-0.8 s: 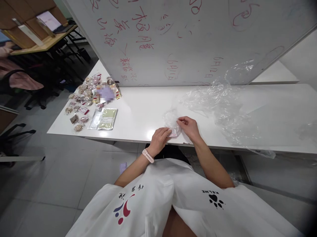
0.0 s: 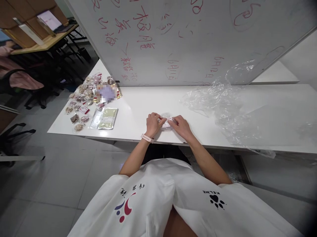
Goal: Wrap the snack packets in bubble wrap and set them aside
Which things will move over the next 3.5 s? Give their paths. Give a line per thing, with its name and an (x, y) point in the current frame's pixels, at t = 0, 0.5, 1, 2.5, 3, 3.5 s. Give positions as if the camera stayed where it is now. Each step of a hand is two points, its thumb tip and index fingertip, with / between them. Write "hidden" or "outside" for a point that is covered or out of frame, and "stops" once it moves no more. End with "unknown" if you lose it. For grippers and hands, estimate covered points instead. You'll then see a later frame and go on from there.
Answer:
pink snack packet: (166, 124) (168, 123) (167, 126) (263, 81) stops
small clear bubble wrap sheet: (166, 121) (168, 122) (167, 125) (264, 81) stops
large clear bubble wrap sheet: (209, 102) (209, 102) (209, 102) (214, 95) (156, 117) (145, 120)
left hand: (165, 119)/(162, 119) (169, 126)/(169, 120) (166, 128)/(169, 123) (161, 129)/(164, 126) (139, 117)/(144, 117) (128, 126)/(122, 121)
right hand: (169, 121)/(171, 121) (168, 126)/(168, 121) (166, 128)/(161, 119) (232, 65)/(233, 69) (153, 149)/(147, 147) (162, 100)/(165, 106)

